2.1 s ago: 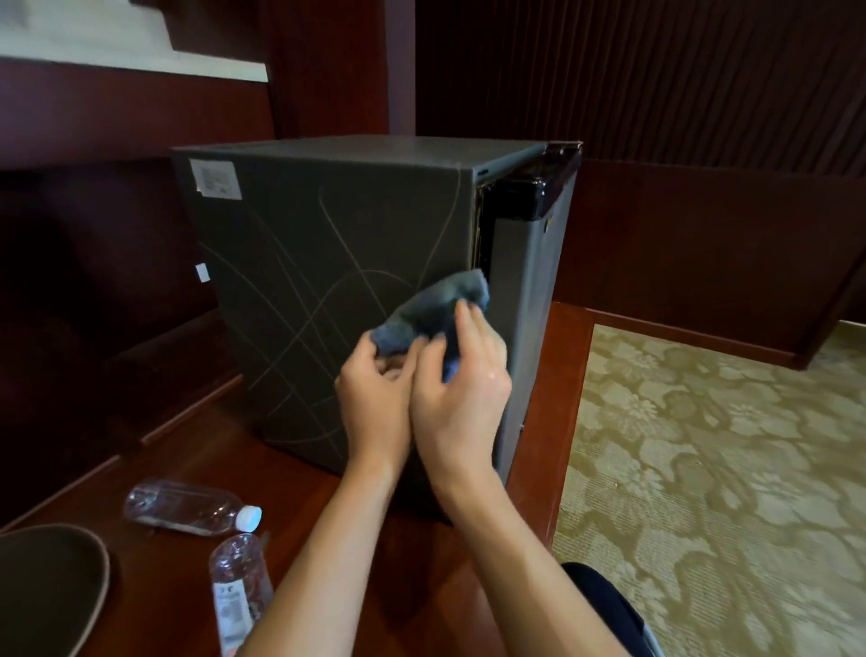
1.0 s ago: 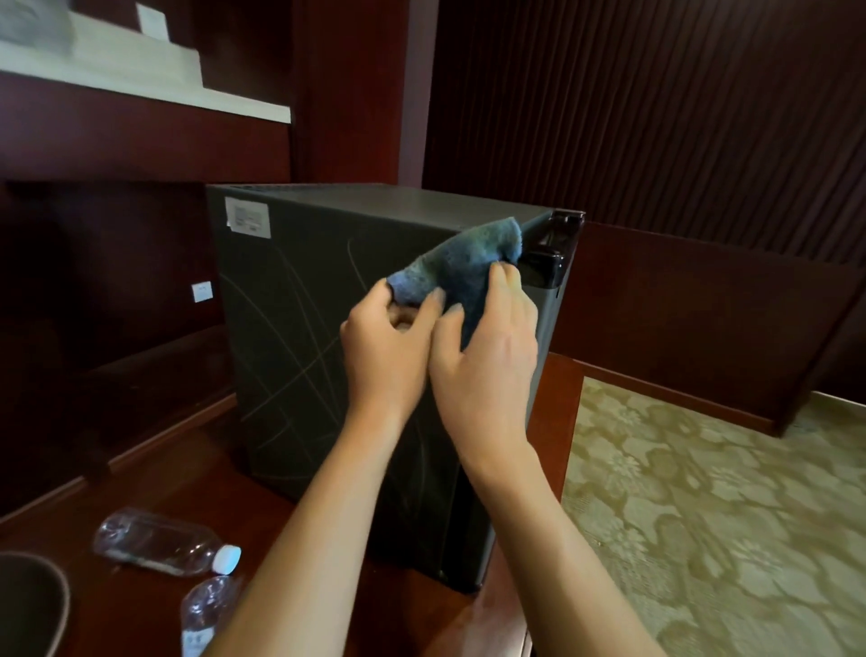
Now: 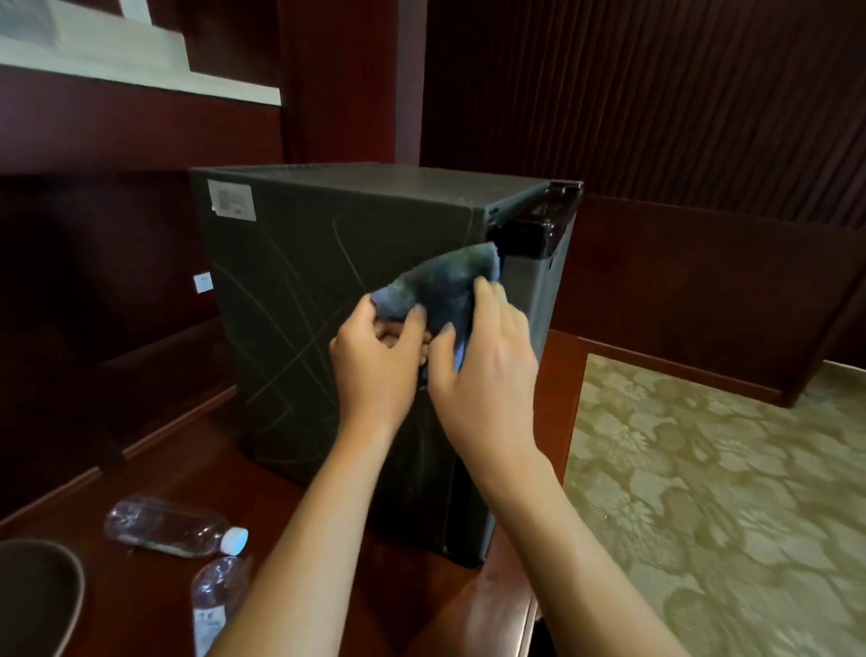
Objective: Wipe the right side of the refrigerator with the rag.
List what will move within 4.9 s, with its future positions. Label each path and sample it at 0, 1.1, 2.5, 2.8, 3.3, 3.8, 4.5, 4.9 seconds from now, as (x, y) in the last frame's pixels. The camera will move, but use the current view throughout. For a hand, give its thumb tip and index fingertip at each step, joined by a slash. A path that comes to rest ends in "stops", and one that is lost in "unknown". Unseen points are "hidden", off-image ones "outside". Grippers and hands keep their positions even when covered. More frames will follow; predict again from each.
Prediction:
blue-green rag: (441, 287) (433, 206) (436, 410) (429, 497) (435, 546) (424, 558) (431, 379) (420, 256)
left hand: (415, 312)/(414, 310) (412, 199)/(402, 209) (418, 427)/(416, 429) (413, 508)/(415, 509) (422, 549)/(423, 552) (410, 549)/(407, 548) (403, 359)/(405, 357) (392, 242)/(394, 244)
right hand: (453, 335)/(484, 289) (464, 232)/(475, 184) (436, 455)/(454, 424) (422, 544)/(439, 512) (438, 577)/(441, 567) (429, 564)/(453, 531) (468, 359)/(469, 362) (462, 230)/(468, 222)

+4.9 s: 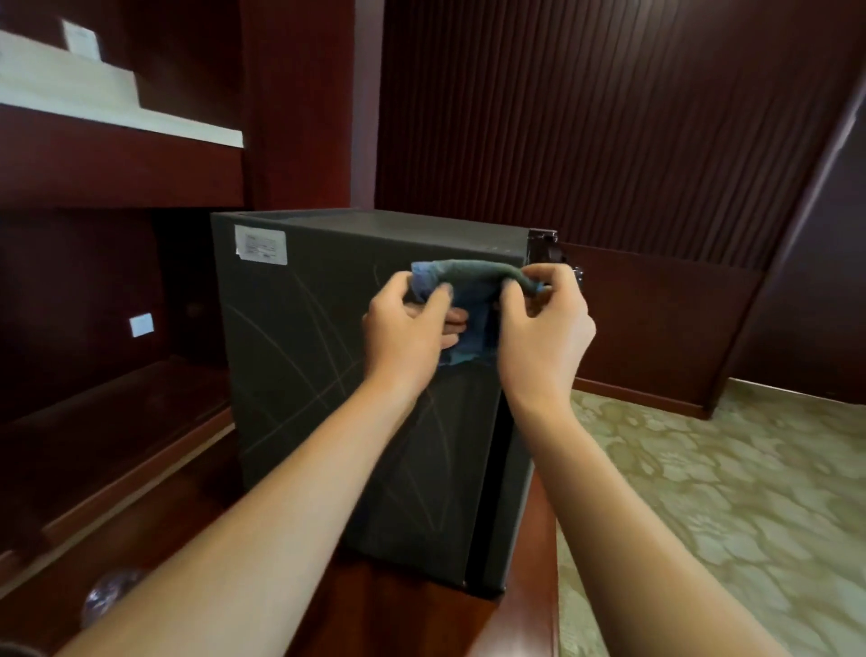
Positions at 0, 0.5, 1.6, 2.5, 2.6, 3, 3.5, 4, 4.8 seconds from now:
blue-green rag: (474, 298) (439, 265) (241, 273) (241, 379) (238, 374) (231, 376) (242, 476) (251, 506) (339, 539)
left hand: (444, 286)/(447, 287) (422, 243)/(405, 264) (237, 260)/(228, 267) (242, 375)/(233, 368) (237, 366)/(229, 360) (229, 378)/(223, 366) (234, 480)/(232, 463) (240, 508)/(233, 493) (316, 541)/(296, 529)
right hand: (516, 276)/(520, 269) (461, 247)/(500, 249) (247, 256)/(263, 264) (230, 382)/(243, 360) (232, 367)/(242, 350) (241, 382)/(241, 369) (248, 480)/(246, 464) (261, 518)/(257, 499) (352, 556)/(341, 539)

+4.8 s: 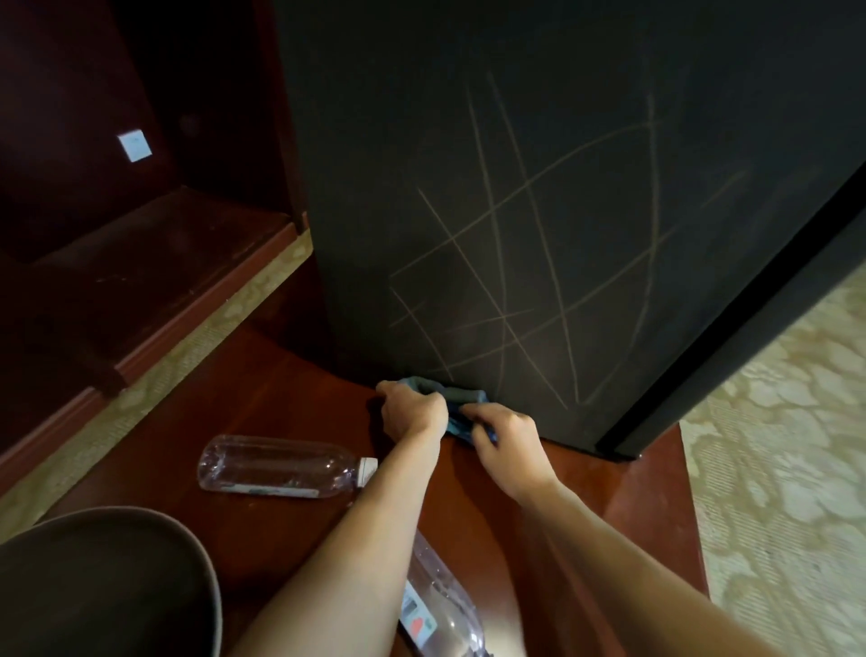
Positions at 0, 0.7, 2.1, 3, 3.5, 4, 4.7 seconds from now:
blue-green rag: (453, 404) (410, 393) (576, 438) (638, 352) (719, 250) outside (715, 148)
left hand: (424, 404)/(398, 391) (400, 390)/(379, 388) (566, 436)/(555, 435) (616, 345)/(599, 336) (684, 254)/(648, 240) outside (668, 138)/(652, 121)
right hand: (476, 425)/(458, 405) (439, 413)/(426, 390) (597, 451)/(598, 449) (664, 357)/(670, 370) (750, 265)/(750, 282) outside (768, 150)/(794, 175)

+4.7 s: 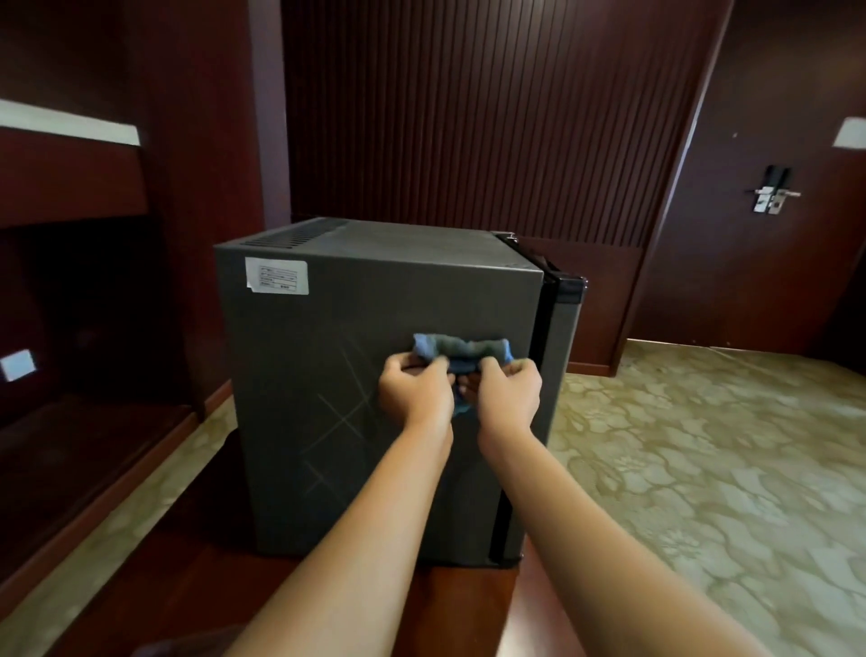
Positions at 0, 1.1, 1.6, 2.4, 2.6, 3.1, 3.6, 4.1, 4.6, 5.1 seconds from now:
blue-green rag: (463, 359) (341, 327) (296, 367) (306, 522) (328, 537) (365, 544) (374, 537) (415, 511) (441, 506) (461, 338)
left hand: (443, 355)/(431, 351) (318, 330)/(305, 327) (276, 365)/(261, 366) (293, 529)/(283, 518) (315, 545)/(306, 534) (350, 548)/(342, 539) (363, 545)/(352, 530) (402, 519)/(387, 509) (431, 510)/(420, 501) (440, 335)/(426, 332)
right hand: (486, 357)/(496, 368) (365, 336)/(372, 339) (320, 372)/(326, 377) (323, 522)/(330, 525) (344, 538)/(350, 538) (380, 547)/(384, 546) (395, 539)/(401, 542) (435, 505)/(443, 519) (465, 506)/(470, 514) (479, 335)/(482, 344)

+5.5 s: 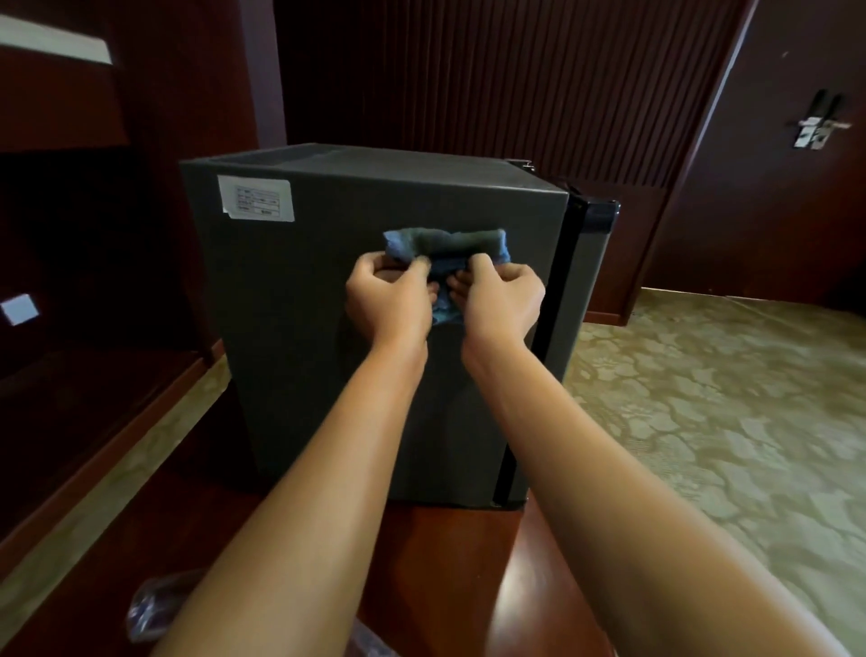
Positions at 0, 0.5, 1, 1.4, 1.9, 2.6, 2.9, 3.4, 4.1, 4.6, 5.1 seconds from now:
blue-green rag: (447, 260) (399, 297) (346, 354) (342, 437) (363, 477) (421, 314) (423, 300) (389, 455) (315, 490) (266, 458) (248, 320)
left hand: (417, 263)/(403, 261) (373, 292)/(360, 286) (322, 360)/(313, 356) (324, 445)/(315, 435) (348, 482)/(336, 468) (403, 307)/(386, 306) (398, 306)/(384, 305) (368, 462)/(361, 454) (298, 494)/(292, 485) (254, 458)/(250, 454) (234, 314)/(215, 314)
right hand: (472, 269)/(477, 276) (425, 298)/(425, 302) (371, 358)/(376, 363) (362, 441)/(367, 451) (382, 477)/(385, 480) (448, 314)/(446, 320) (448, 310)/(452, 314) (407, 455)/(408, 460) (327, 494)/(329, 490) (282, 457)/(280, 454) (262, 312)/(265, 306)

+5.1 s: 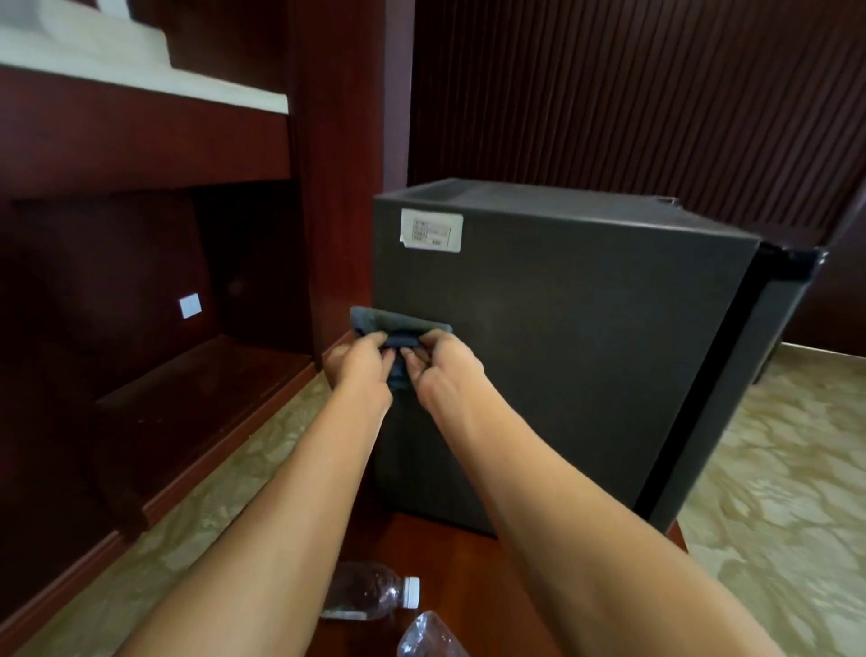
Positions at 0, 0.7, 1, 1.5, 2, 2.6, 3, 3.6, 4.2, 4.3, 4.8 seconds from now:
blue-green rag: (401, 337) (573, 285) (668, 300) (669, 342) (611, 494) (592, 551) (625, 461) (650, 417) (599, 565) (606, 561) (673, 552)
left hand: (389, 331)/(376, 330) (558, 281)/(548, 285) (650, 292)/(640, 297) (637, 342)/(626, 339) (590, 494)/(579, 488) (574, 555)/(569, 548) (599, 468)/(591, 462) (619, 415)/(610, 410) (571, 566)/(562, 558) (581, 560)/(568, 555) (653, 566)/(646, 553)
right hand: (415, 332)/(415, 326) (606, 287)/(606, 286) (707, 295)/(710, 298) (700, 354)/(697, 363) (637, 497)/(637, 507) (624, 560)/(620, 559) (662, 474)/(662, 477) (686, 406)/(701, 413) (627, 584)/(623, 579) (632, 579)/(629, 572) (690, 565)/(698, 560)

